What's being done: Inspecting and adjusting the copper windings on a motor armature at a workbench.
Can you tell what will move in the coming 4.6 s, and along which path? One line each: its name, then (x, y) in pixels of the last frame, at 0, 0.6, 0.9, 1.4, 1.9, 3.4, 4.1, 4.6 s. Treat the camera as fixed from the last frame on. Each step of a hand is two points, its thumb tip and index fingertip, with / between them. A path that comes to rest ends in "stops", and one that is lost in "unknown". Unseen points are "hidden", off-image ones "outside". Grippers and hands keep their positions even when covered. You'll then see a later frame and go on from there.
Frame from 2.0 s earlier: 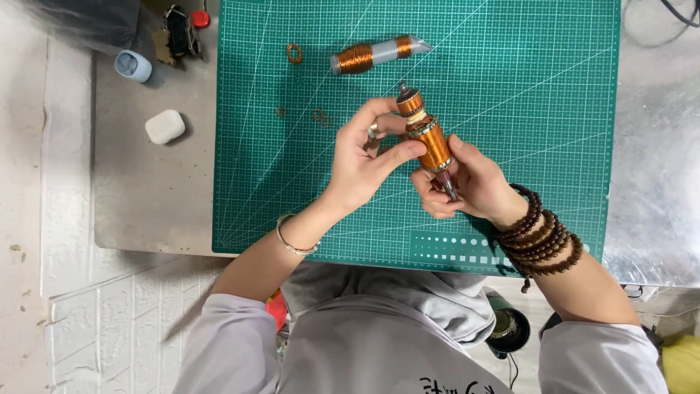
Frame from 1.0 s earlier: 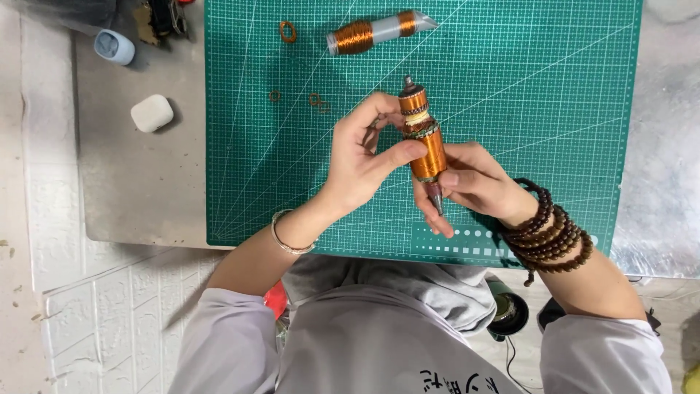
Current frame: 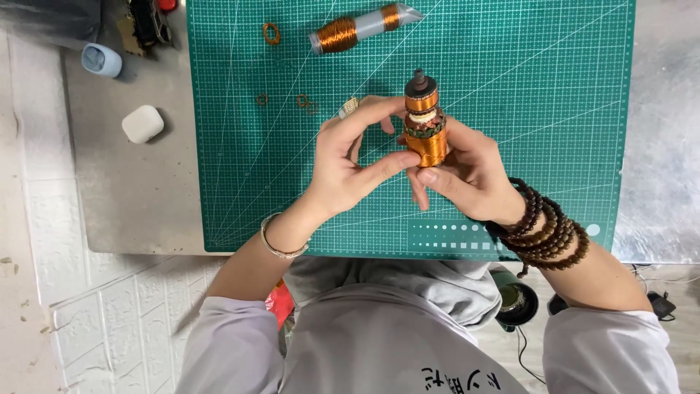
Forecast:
copper-wound motor armature: (424, 131) (425, 133) (424, 127) (421, 117) (407, 125) (404, 118) (402, 121) (400, 129)
left hand: (412, 157)/(406, 103) (414, 153)/(409, 116) (410, 140)/(406, 119) (399, 125)/(416, 119) (417, 148)/(417, 113) (399, 141)/(409, 79) (402, 147)/(407, 78) (407, 156)/(401, 85)
right hand: (419, 173)/(403, 147) (417, 169)/(415, 139) (414, 163)/(418, 126) (417, 139)/(438, 107) (420, 141)/(438, 110) (422, 154)/(446, 118) (417, 158)/(432, 123) (413, 164)/(422, 129)

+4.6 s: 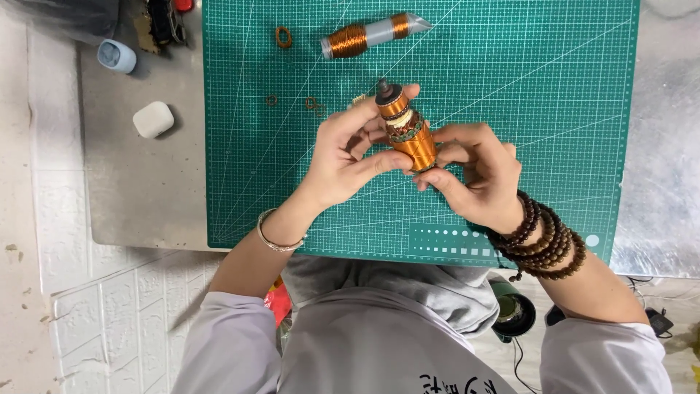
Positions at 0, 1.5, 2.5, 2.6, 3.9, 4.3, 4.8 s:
left hand: (413, 161)/(410, 91) (409, 151)/(418, 101) (408, 146)/(416, 92) (407, 152)/(417, 95) (400, 176)/(408, 109) (406, 169)/(406, 107) (410, 165)/(409, 106)
right hand: (419, 168)/(429, 134) (423, 168)/(448, 135) (427, 166)/(423, 154) (430, 165)/(422, 156) (417, 179)/(416, 166) (414, 174)/(412, 168) (419, 174)/(417, 174)

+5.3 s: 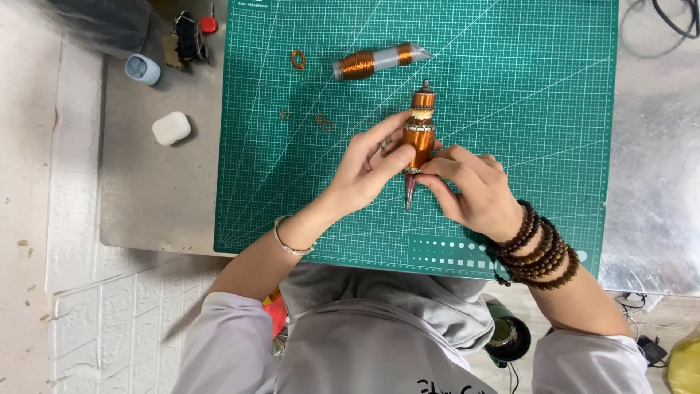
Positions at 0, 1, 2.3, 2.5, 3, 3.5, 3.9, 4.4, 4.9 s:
copper-wound motor armature: (418, 142) (423, 140) (424, 145) (425, 142) (425, 129) (430, 123) (433, 129) (431, 133) (425, 135)
left hand: (416, 153)/(431, 115) (416, 168)/(416, 110) (414, 171)/(412, 113) (414, 166)/(418, 109) (414, 153)/(398, 81) (419, 142)/(426, 130) (414, 148)/(423, 148) (414, 159)/(415, 158) (408, 150)/(416, 152)
right hand: (423, 176)/(423, 168) (428, 175)/(428, 168) (432, 181)/(435, 172) (429, 178)/(433, 170) (440, 159)/(441, 130) (427, 163)/(429, 126) (427, 170)/(425, 132) (427, 169)/(420, 135) (426, 175)/(419, 138)

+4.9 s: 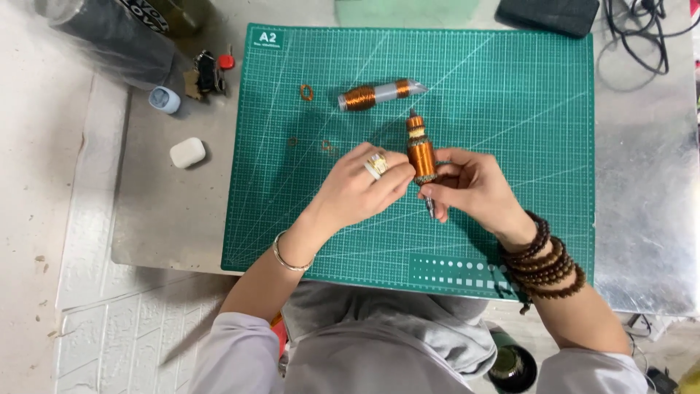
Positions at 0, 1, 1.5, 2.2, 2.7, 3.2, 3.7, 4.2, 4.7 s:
copper-wound motor armature: (421, 159) (413, 172) (417, 164) (413, 164) (415, 160) (429, 171) (431, 180) (432, 184) (429, 177)
left hand: (406, 172)/(414, 173) (398, 184)/(400, 187) (395, 168)/(404, 167) (404, 173)/(408, 173) (406, 170)/(407, 172) (412, 185)/(409, 181) (417, 196)/(415, 192) (418, 198)/(415, 196) (415, 193)/(416, 191)
right hand: (423, 195)/(416, 161) (422, 201)/(409, 167) (431, 191)/(417, 165) (422, 192)/(410, 169) (427, 185)/(415, 162) (446, 195)/(417, 173) (450, 208)/(420, 193) (451, 217)/(420, 185) (447, 209)/(414, 185)

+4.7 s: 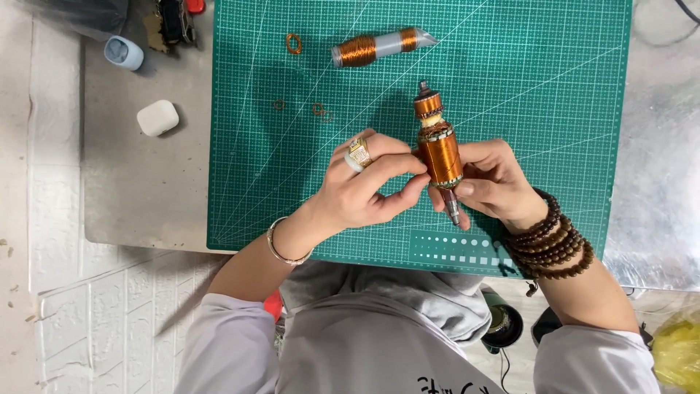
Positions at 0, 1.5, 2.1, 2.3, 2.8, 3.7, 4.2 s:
copper-wound motor armature: (440, 154) (427, 135) (418, 136) (412, 132) (416, 127) stops
left hand: (423, 174)/(424, 172) (408, 148)/(408, 142) (397, 138)/(396, 141) (395, 139)/(392, 141) (402, 125)/(399, 122) (396, 121)/(396, 120) (404, 129)/(403, 128)
right hand: (458, 190)/(420, 161) (425, 172)/(431, 124) (418, 166)/(427, 126) (413, 167)/(422, 126) (413, 162)/(423, 124) (414, 162)/(423, 122) (421, 159)/(429, 121)

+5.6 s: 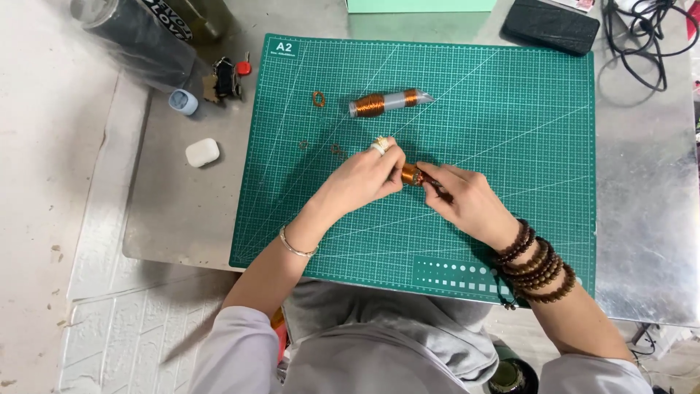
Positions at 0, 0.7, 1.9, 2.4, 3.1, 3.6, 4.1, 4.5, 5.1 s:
copper-wound motor armature: (410, 174) (408, 173) (406, 174) (406, 174) (405, 178) (405, 177) (408, 177) (414, 173) (417, 193)
left hand: (399, 169)/(395, 174) (387, 176)/(390, 173) (393, 175)/(391, 177) (396, 177)/(391, 172) (392, 171)/(391, 175) (392, 171)/(396, 173) (395, 170)/(398, 174) (403, 176)/(408, 178) (409, 195)/(409, 192)
right hand: (424, 184)/(416, 168) (423, 187)/(415, 168) (409, 190)/(412, 168) (410, 190)/(412, 167) (410, 193)/(409, 172) (408, 191)/(410, 170) (412, 190)/(416, 169) (420, 186)/(418, 167) (427, 173)/(424, 183)

